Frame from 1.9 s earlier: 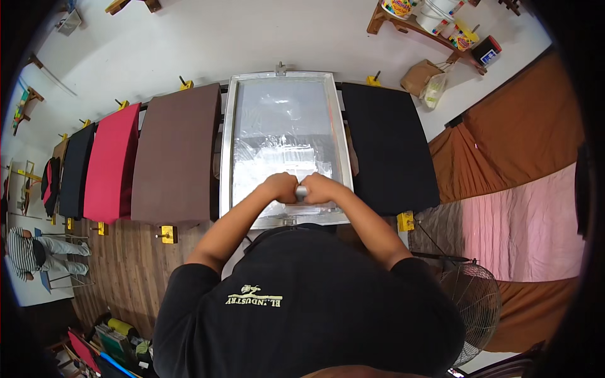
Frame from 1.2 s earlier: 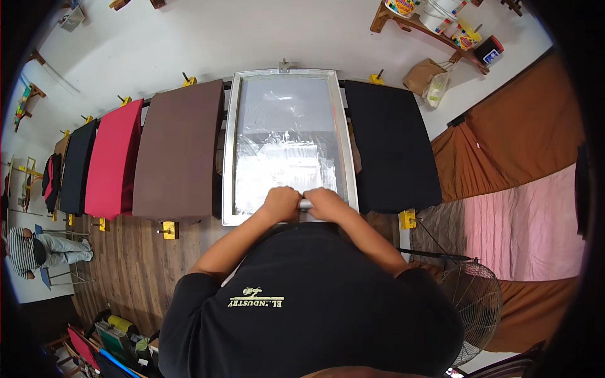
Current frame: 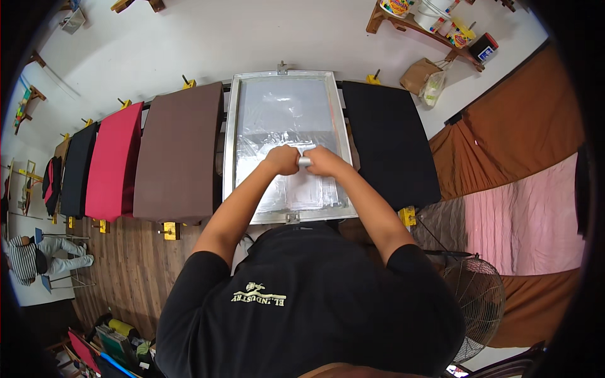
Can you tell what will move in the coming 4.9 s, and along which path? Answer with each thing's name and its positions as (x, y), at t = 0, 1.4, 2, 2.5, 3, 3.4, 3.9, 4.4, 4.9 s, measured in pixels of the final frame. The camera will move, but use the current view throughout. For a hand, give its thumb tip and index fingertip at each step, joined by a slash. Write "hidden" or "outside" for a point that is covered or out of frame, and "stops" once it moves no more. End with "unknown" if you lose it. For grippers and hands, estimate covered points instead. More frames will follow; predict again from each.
metal-handled squeegee: (303, 162) (308, 187) (308, 194) (305, 162) (306, 190) (305, 190) (304, 164) (304, 164) (307, 193)
left hand: (293, 168)/(292, 166) (296, 195)/(295, 194) (294, 199)/(294, 197) (293, 169)/(293, 168) (296, 200)/(292, 198) (294, 193)/(296, 190) (294, 169)/(294, 167) (294, 172)/(293, 171) (295, 200)/(294, 197)
right hand: (310, 168)/(308, 162) (314, 195)/(312, 190) (314, 200)/(312, 194) (310, 169)/(310, 165) (313, 198)/(311, 192) (314, 195)/(309, 187) (310, 171)/(310, 165) (311, 172)/(309, 169) (312, 201)/(312, 195)

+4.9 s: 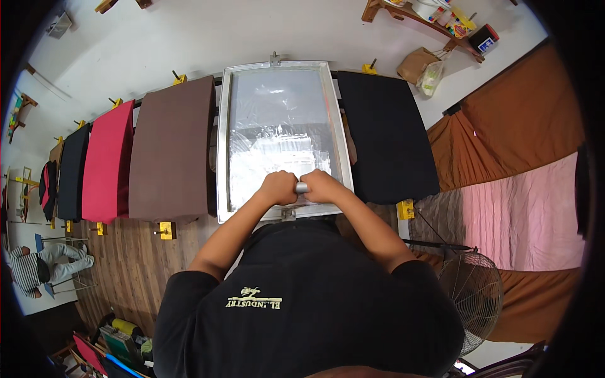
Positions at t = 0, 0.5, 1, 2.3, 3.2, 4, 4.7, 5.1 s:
metal-handled squeegee: (302, 188) (302, 213) (302, 221) stops
left hand: (290, 194)/(289, 191) (297, 225)/(293, 202) (217, 182)/(212, 176) (222, 187)/(221, 195) (215, 186)/(214, 199) stops
right hand: (308, 194)/(308, 189) (307, 222)/(306, 202) (359, 178)/(353, 172) (362, 177)/(361, 185) (353, 182)/(354, 191) (355, 181)/(356, 190) stops

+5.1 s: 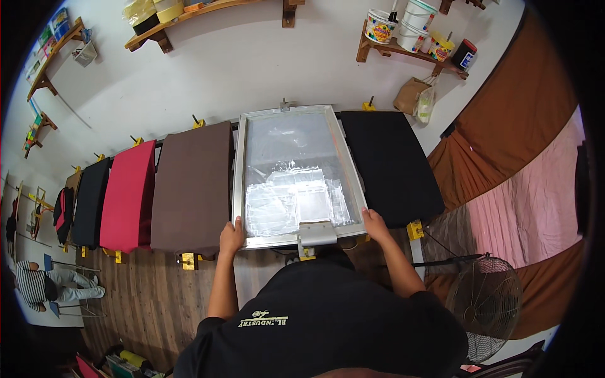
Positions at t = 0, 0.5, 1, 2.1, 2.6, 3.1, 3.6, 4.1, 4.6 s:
left hand: (238, 217)/(234, 228) (254, 223)/(246, 233) (238, 218)/(237, 230) (226, 214)/(225, 222) (249, 223)/(246, 232) (242, 222)/(239, 230) (242, 225)/(239, 233) (240, 227)/(234, 234) (247, 229)/(244, 236)
right hand: (366, 207)/(367, 215) (375, 198)/(374, 207) (367, 206)/(368, 215) (350, 219)/(351, 224) (372, 204)/(371, 210) (366, 209)/(367, 216) (360, 213)/(363, 220) (355, 217)/(358, 223) (362, 218)/(363, 222)

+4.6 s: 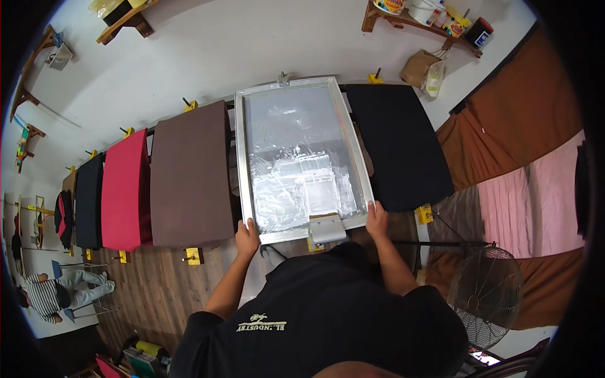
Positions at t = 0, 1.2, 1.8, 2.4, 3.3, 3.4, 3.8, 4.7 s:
metal-handled squeegee: (326, 229) (323, 222) (323, 191) (328, 200) (328, 200) (328, 200) (327, 200) (322, 183)
left hand: (250, 219)/(248, 225) (315, 221)/(310, 218) (311, 192)/(311, 189) (309, 204)/(311, 196) (310, 203)/(311, 196) (310, 204)/(311, 197) (310, 203)/(311, 198) (309, 183)/(310, 182)
right hand: (371, 202)/(371, 205) (325, 221)/(323, 209) (327, 193)/(323, 185) (335, 186)/(330, 176) (336, 192)/(333, 184) (336, 195)/(333, 186) (328, 212)/(324, 191) (326, 183)/(322, 178)

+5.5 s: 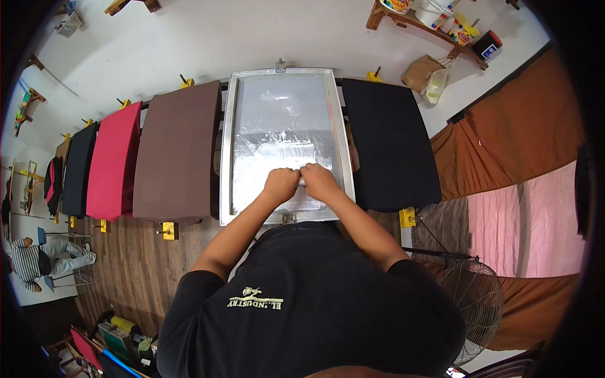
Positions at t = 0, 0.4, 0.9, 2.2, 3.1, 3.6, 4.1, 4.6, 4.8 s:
metal-handled squeegee: (302, 180) (302, 193) (301, 200) (301, 199) (298, 155) (300, 198) (301, 191) (301, 197) (302, 191)
left hand: (292, 182)/(291, 180) (292, 193)/(291, 192) (292, 198)/(291, 197) (293, 198)/(293, 195) (287, 160)/(290, 158) (289, 200)/(290, 199) (292, 192)/(292, 186) (292, 197)/(292, 192) (290, 192)/(290, 190)
right hand: (309, 186)/(305, 180) (312, 196)/(310, 193) (307, 199)/(305, 193) (308, 200)/(304, 191) (307, 162)/(305, 157) (309, 204)/(307, 198) (309, 194)/(304, 184) (309, 202)/(305, 191) (310, 194)/(306, 185)

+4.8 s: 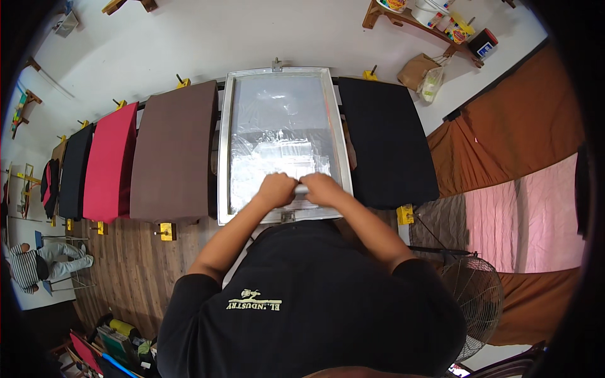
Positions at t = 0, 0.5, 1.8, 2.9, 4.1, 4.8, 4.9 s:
metal-handled squeegee: (301, 189) (299, 161) (301, 198) (300, 195) (298, 164) (298, 174) (300, 182)
left hand: (289, 190)/(289, 188) (288, 167)/(289, 163) (290, 199)/(289, 199) (288, 200)/(289, 198) (285, 168)/(286, 167) (287, 179)/(289, 177) (291, 184)/(293, 179)
right hand: (310, 192)/(305, 183) (307, 167)/(305, 162) (307, 198)/(303, 191) (307, 201)/(307, 194) (306, 168)/(303, 164) (306, 180)/(302, 173) (308, 186)/(303, 178)

